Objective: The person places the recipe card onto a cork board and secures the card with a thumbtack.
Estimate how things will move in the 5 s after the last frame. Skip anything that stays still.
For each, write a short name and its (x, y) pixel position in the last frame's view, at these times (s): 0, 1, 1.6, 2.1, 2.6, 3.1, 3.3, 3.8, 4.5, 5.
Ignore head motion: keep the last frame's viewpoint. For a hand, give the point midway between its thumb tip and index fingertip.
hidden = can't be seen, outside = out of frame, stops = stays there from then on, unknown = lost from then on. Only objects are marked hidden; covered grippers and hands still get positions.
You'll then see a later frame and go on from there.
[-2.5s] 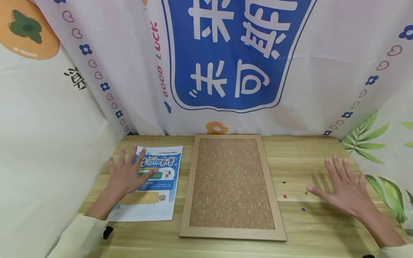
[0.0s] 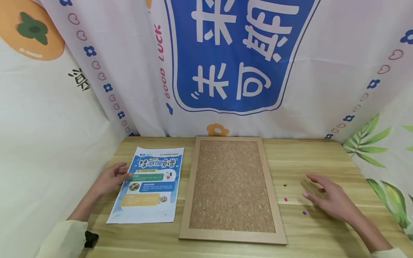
blue and white recipe card: (150, 183) (150, 183) (149, 181) (150, 180) (151, 177) (155, 169) (157, 168) (154, 160) (157, 155) (170, 158)
pink thumbtack: (307, 196) (307, 196) (307, 196) (307, 196) (305, 195) (306, 192) (304, 191) (299, 187) stops
left hand: (124, 168) (123, 172) (123, 169) (124, 167) (124, 162) (124, 155) (125, 153) (121, 146) (125, 143) (139, 145)
right hand: (298, 183) (302, 192) (299, 194) (299, 195) (299, 196) (297, 192) (296, 189) (292, 187) stops

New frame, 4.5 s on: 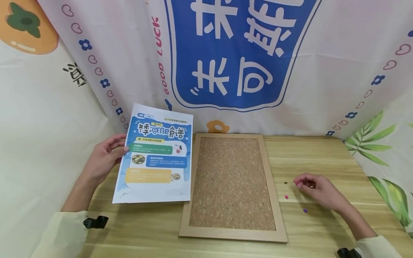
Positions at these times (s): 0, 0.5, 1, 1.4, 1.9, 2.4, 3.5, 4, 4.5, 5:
blue and white recipe card: (156, 153) (169, 156) (185, 162) (199, 167) (214, 172) (224, 177) (230, 178) stops
pink thumbtack: (298, 185) (298, 185) (298, 185) (297, 185) (293, 185) (291, 185) (279, 179) (268, 174) (261, 171) (254, 165)
left hand: (123, 141) (137, 142) (155, 149) (168, 153) (184, 158) (195, 161) (199, 164) stops
right hand: (289, 185) (289, 184) (290, 184) (288, 184) (284, 183) (282, 183) (271, 180) (261, 175) (254, 171) (246, 166)

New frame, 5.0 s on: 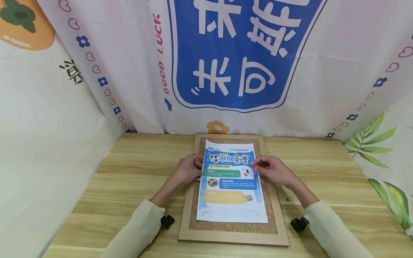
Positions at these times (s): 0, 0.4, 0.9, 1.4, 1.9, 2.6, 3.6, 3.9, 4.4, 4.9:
pink thumbtack: (255, 167) (248, 162) (241, 157) (237, 153) (233, 151) (227, 148) (221, 146) stops
right hand: (247, 167) (241, 162) (234, 157) (231, 153) (226, 151) (220, 147) (213, 146) stops

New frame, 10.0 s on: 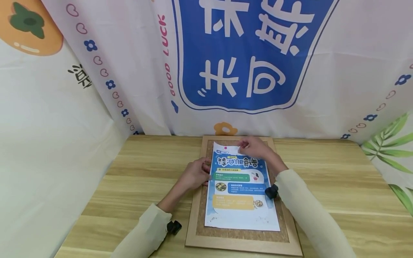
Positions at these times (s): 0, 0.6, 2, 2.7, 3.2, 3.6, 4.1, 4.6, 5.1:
pink thumbtack: hidden hidden (300, 205) (300, 205) (299, 205) (299, 203) (301, 203) (299, 195) (293, 187)
right hand: (232, 148) (245, 158) (287, 185) (292, 200) (290, 203) (291, 204) (294, 205) (291, 196) (286, 188)

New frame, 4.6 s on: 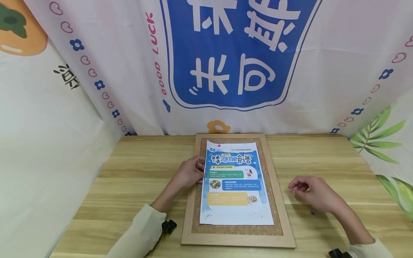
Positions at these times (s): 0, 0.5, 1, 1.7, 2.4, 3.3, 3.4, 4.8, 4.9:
pink thumbtack: (291, 189) (285, 182) (280, 177) (272, 169) (263, 161) (255, 152) (255, 152) (245, 150) (245, 150)
right hand: (284, 191) (279, 183) (273, 177) (265, 169) (257, 162) (248, 152) (248, 152) (239, 151) (238, 150)

